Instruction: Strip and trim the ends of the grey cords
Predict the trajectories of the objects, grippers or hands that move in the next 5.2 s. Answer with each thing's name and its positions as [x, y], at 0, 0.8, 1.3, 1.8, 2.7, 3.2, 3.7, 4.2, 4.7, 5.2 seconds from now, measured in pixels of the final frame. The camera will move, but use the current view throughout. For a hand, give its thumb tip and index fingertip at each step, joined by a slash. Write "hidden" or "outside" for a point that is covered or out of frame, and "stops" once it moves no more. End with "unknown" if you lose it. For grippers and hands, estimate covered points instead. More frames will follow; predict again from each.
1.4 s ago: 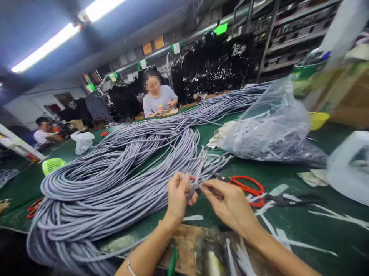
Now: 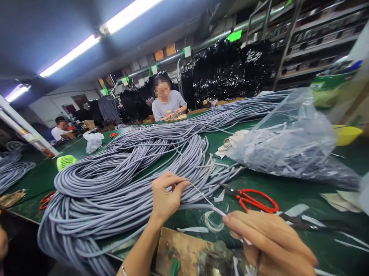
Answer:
grey cord: [179, 184] [210, 196] [199, 196] [186, 186] [200, 197] [205, 202] [199, 200] [201, 202] [199, 201] [196, 198]
thin dark metal pick: [258, 261] [265, 218] [268, 199] [270, 201] [253, 213] [255, 214] [252, 216] [249, 215] hidden hidden
left hand: [186, 180]/[190, 183] [241, 237]/[226, 192] [199, 188]/[202, 191] [191, 176]/[190, 179] [209, 189]/[214, 193] [217, 198]/[221, 201] [209, 192]/[215, 198] [212, 198]/[219, 202] [210, 195]/[215, 202] [206, 192]/[212, 195]
right hand: [242, 228]/[222, 227] [228, 192]/[220, 198] [235, 182]/[230, 197] [237, 184]/[230, 192] [225, 195]/[216, 199] [231, 199]/[221, 203] [230, 201]/[222, 201] [230, 201]/[222, 199] [236, 199]/[220, 193] [227, 200]/[217, 201]

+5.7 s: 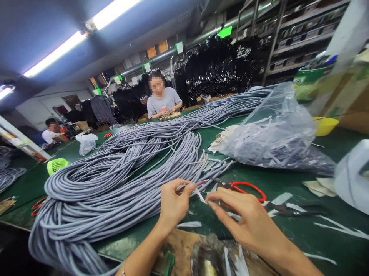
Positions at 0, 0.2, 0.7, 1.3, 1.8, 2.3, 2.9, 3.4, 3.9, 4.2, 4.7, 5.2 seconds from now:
grey cord: [186, 189] [195, 198] [181, 188] [202, 196] [202, 200] [200, 196] [185, 190] [196, 200] [196, 203] [201, 199] [196, 189] [192, 191]
red-handled scissors: [242, 188] [242, 188] [242, 188] [242, 188] [242, 188] [242, 188] [237, 199] [232, 212] [241, 198] [232, 201] [227, 194] [226, 193]
thin dark metal pick: hidden hidden hidden hidden [235, 195] [241, 211] [226, 206] hidden hidden hidden hidden hidden
left hand: [194, 183]/[197, 189] [206, 195]/[206, 210] [192, 181]/[195, 187] [197, 195]/[207, 196] [203, 203]/[215, 198] [203, 198]/[213, 194] [190, 185]/[196, 194] [198, 204]/[205, 218] [200, 199]/[210, 208] [211, 196]/[211, 207] [200, 185]/[200, 189] [197, 184]/[198, 191]
right hand: [212, 199]/[206, 204] [219, 187]/[213, 191] [214, 189]/[209, 180] [219, 191]/[219, 205] [216, 183]/[221, 196] [224, 200]/[228, 209] unknown

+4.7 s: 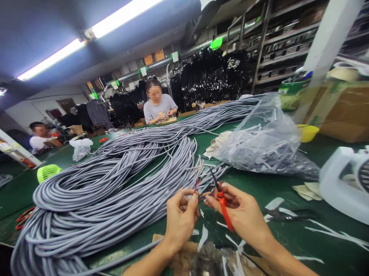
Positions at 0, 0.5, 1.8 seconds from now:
grey cord: [193, 196] [189, 198] [188, 202]
red-handled scissors: [223, 202] [223, 203] [219, 220]
left hand: [197, 192]/[196, 196] [194, 191]/[195, 198] [196, 202]/[192, 209]
right hand: [202, 199]/[210, 197] [204, 207]/[215, 199] [209, 210]/[214, 221]

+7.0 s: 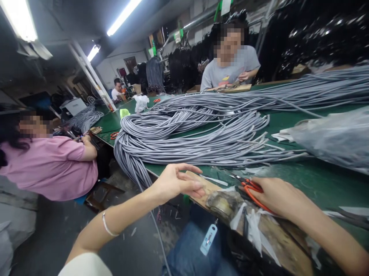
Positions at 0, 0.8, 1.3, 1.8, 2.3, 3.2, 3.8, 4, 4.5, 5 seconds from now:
grey cord: hidden [172, 154] [165, 112] [253, 145] [261, 161] [259, 161] [251, 156] [252, 157] [248, 158] [253, 155]
red-handled scissors: [251, 189] [297, 179] [309, 177] stops
thin dark metal pick: hidden [270, 192] [263, 186] [290, 173] [332, 171] [312, 172] [284, 171] stops
left hand: [210, 184]/[202, 174] [176, 155]/[175, 155] [164, 123]/[168, 122] [259, 148]/[262, 149] [257, 162]/[260, 173] [259, 162]/[262, 175] [251, 156]/[258, 158] [253, 156]/[258, 159] [249, 157]/[254, 160] [254, 157]/[258, 156]
right hand: [245, 184]/[252, 194] [299, 173]/[304, 180] [268, 187]/[255, 184] [268, 166]/[273, 172] [274, 150]/[270, 159] [265, 151]/[263, 162] [271, 157]/[263, 165] [272, 157]/[263, 165] [250, 170]/[243, 173] [273, 157]/[261, 165]

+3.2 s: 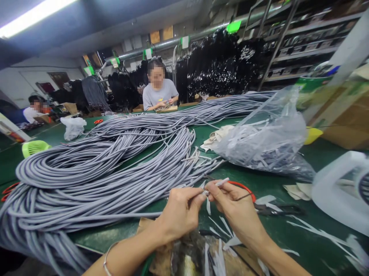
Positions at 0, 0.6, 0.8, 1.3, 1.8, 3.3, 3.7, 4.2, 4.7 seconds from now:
grey cord: [203, 192] [195, 187] [197, 188] [194, 187] [197, 186] [199, 191] [199, 193] [189, 181] [197, 186]
thin dark metal pick: [241, 198] [224, 202] [225, 203] [225, 204] [225, 204] [224, 205] [224, 213] [224, 204] [223, 202]
left hand: [204, 194]/[210, 206] [196, 188]/[202, 188] [197, 189]/[202, 189] [194, 187]/[198, 187] [198, 189]/[200, 186] [198, 192]/[202, 195] [198, 194]/[204, 198] [190, 179]/[195, 182] [198, 188]/[201, 189]
right hand: [205, 183]/[206, 191] [211, 190]/[207, 194] [212, 189]/[207, 196] [201, 212]/[196, 216] [212, 189]/[206, 195] [210, 191]/[206, 197] [210, 195]/[206, 198] [208, 190]/[206, 195] [209, 186]/[204, 198]

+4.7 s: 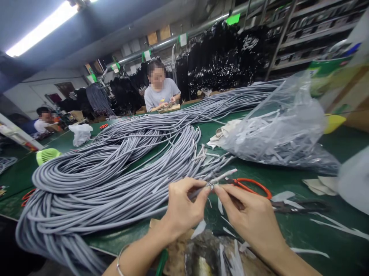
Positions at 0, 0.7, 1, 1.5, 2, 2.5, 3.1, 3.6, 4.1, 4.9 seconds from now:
thin dark metal pick: [235, 201] [232, 202] [234, 200] [240, 202] [240, 202] [231, 206] [239, 206] [239, 211] [238, 210] [245, 212]
right hand: [219, 185]/[215, 198] [215, 187]/[210, 193] [215, 185]/[215, 199] [222, 187]/[218, 193] [218, 186]/[214, 198] [216, 191]/[213, 199] [224, 190]/[220, 198] [221, 192]/[217, 201] [220, 193]/[216, 203] [227, 194]/[222, 203]

